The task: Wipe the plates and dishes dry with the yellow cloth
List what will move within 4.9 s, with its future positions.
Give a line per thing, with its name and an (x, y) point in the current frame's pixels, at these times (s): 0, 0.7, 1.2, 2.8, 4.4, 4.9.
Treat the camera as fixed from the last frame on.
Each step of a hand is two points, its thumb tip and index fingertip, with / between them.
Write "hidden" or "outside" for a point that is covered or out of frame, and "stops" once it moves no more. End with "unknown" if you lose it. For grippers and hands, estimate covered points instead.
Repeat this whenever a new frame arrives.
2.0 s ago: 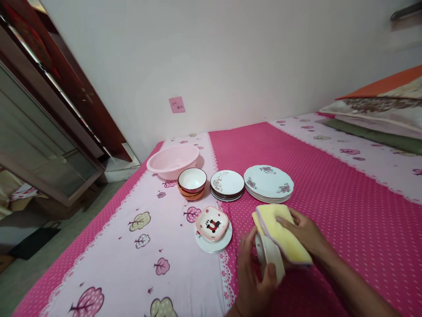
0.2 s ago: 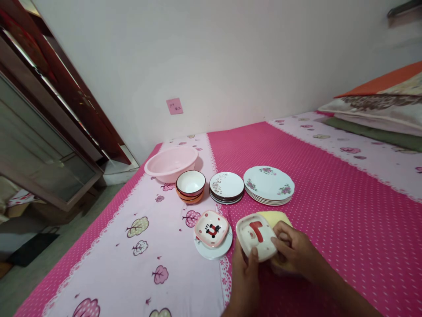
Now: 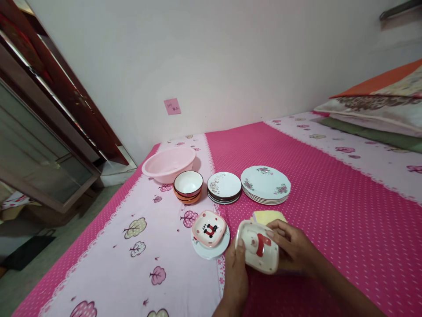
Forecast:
yellow cloth: (270, 218) (270, 218) (270, 218) (276, 246) (276, 236) (277, 241)
white square dish with red-scarf bear: (257, 247) (255, 229) (255, 224) (224, 182) stops
left hand: (242, 236)/(253, 233) (257, 246)/(249, 224) (271, 266)/(268, 246) (267, 262)/(265, 246) unknown
right hand: (265, 233)/(267, 238) (264, 230)/(267, 234) (265, 228)/(274, 234) (228, 177)/(229, 178) (219, 222)/(222, 226) (287, 218)/(289, 219)

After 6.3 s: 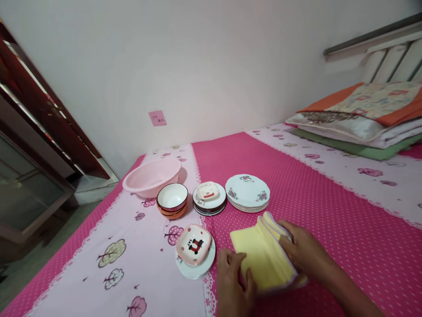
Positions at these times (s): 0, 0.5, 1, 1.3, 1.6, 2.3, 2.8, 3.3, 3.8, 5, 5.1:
yellow cloth: (265, 254) (255, 255) (249, 251) (246, 249) (245, 253) (247, 262) (247, 262) (249, 263) (255, 261) (245, 237) (245, 237)
pink square cat dish: (194, 245) (194, 245) (194, 245) (194, 245) (194, 245) (196, 244) (196, 245) (198, 247) (211, 252) (243, 297) (238, 290)
left hand: (246, 272)/(247, 255) outside/(285, 267) (258, 269)/(255, 272) (255, 273)/(251, 294) (231, 262)/(230, 285) (203, 251)/(186, 230) (203, 255)/(188, 230) (204, 251)/(188, 232) (218, 260)/(193, 236) (224, 270)/(248, 268) (215, 267)/(238, 261)
right hand: (282, 237)/(271, 227) (256, 246)/(252, 245) (247, 246)/(236, 238) (239, 254)/(230, 237) (238, 253)/(228, 236) (235, 253)/(227, 236) (235, 253)/(227, 236) (240, 241)/(234, 230) (259, 226)/(252, 225) (244, 270)/(223, 256) (246, 256)/(232, 244)

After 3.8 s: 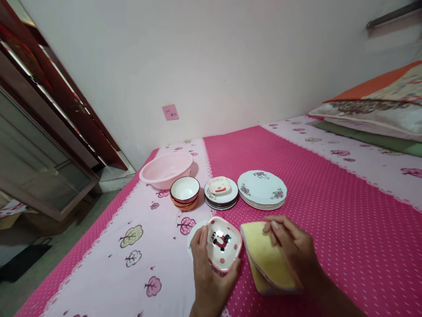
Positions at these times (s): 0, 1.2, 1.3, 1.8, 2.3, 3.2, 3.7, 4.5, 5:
yellow cloth: (268, 257) (258, 233) (258, 233) (263, 243) (265, 244) (260, 230) (233, 247) (238, 252) (258, 279)
pink square cat dish: (222, 244) (254, 290) (249, 283) (225, 258) (222, 252) (220, 248) (221, 248) (220, 248) (229, 257)
left hand: (229, 253)/(205, 227) (235, 262)/(260, 263) (226, 259)/(249, 256) (204, 248)/(221, 238) (201, 246)/(218, 235) (199, 241)/(221, 232) (208, 242)/(218, 228) (214, 246)/(220, 229) (238, 268)/(225, 232)
right hand: (273, 223)/(266, 221) (256, 265)/(234, 249) (259, 252)/(244, 238) (244, 273)/(244, 238) (265, 255)/(248, 238) (272, 236)/(259, 223) (253, 264)/(230, 247) (244, 263)/(226, 247) (247, 264)/(238, 257)

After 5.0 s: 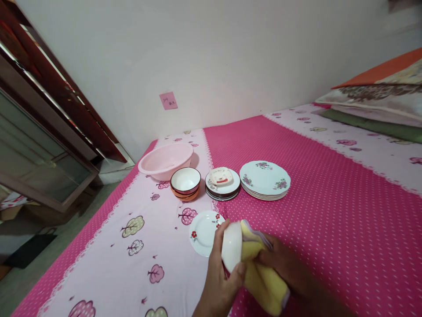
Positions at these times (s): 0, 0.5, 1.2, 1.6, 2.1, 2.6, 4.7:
yellow cloth: (262, 269) (254, 263) (244, 255) (257, 259) (272, 280) (272, 262) (287, 251)
left hand: (241, 258)/(228, 222) (211, 235)/(225, 224) (226, 240)/(234, 226) (243, 257)/(230, 224) (251, 270)/(230, 222) unknown

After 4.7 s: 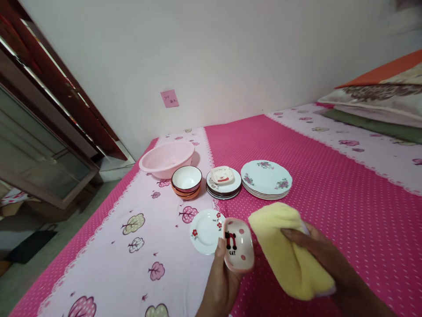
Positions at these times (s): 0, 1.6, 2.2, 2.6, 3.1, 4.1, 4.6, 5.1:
yellow cloth: (289, 250) (268, 279) (259, 248) (259, 258) (256, 260) (263, 253) (268, 249) (263, 244)
pink square cat dish: (237, 245) (244, 252) (240, 253) (238, 252) (238, 247) (240, 246) (247, 263) hidden
left hand: (220, 236)/(235, 224) (235, 244)/(245, 231) (222, 233)/(242, 229) (231, 239)/(247, 233) (244, 249)/(243, 226) (222, 233)/(240, 226) (233, 238)/(250, 230) unknown
right hand: (278, 226)/(271, 225) (284, 275)/(260, 267) (280, 252)/(255, 235) (260, 262)/(234, 250) (269, 268)/(244, 253) unknown

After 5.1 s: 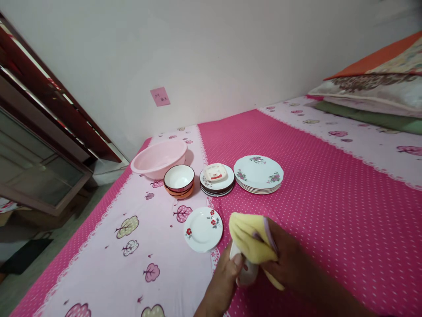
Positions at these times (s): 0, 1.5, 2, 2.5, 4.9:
yellow cloth: (253, 240) (244, 259) (249, 275) (274, 273) (259, 261)
pink square cat dish: hidden hidden hidden (230, 246) (228, 265)
right hand: (262, 253)/(244, 227) (246, 270)/(224, 250) (238, 311)/(239, 312) (252, 288)/(256, 292) (256, 259)/(244, 240)

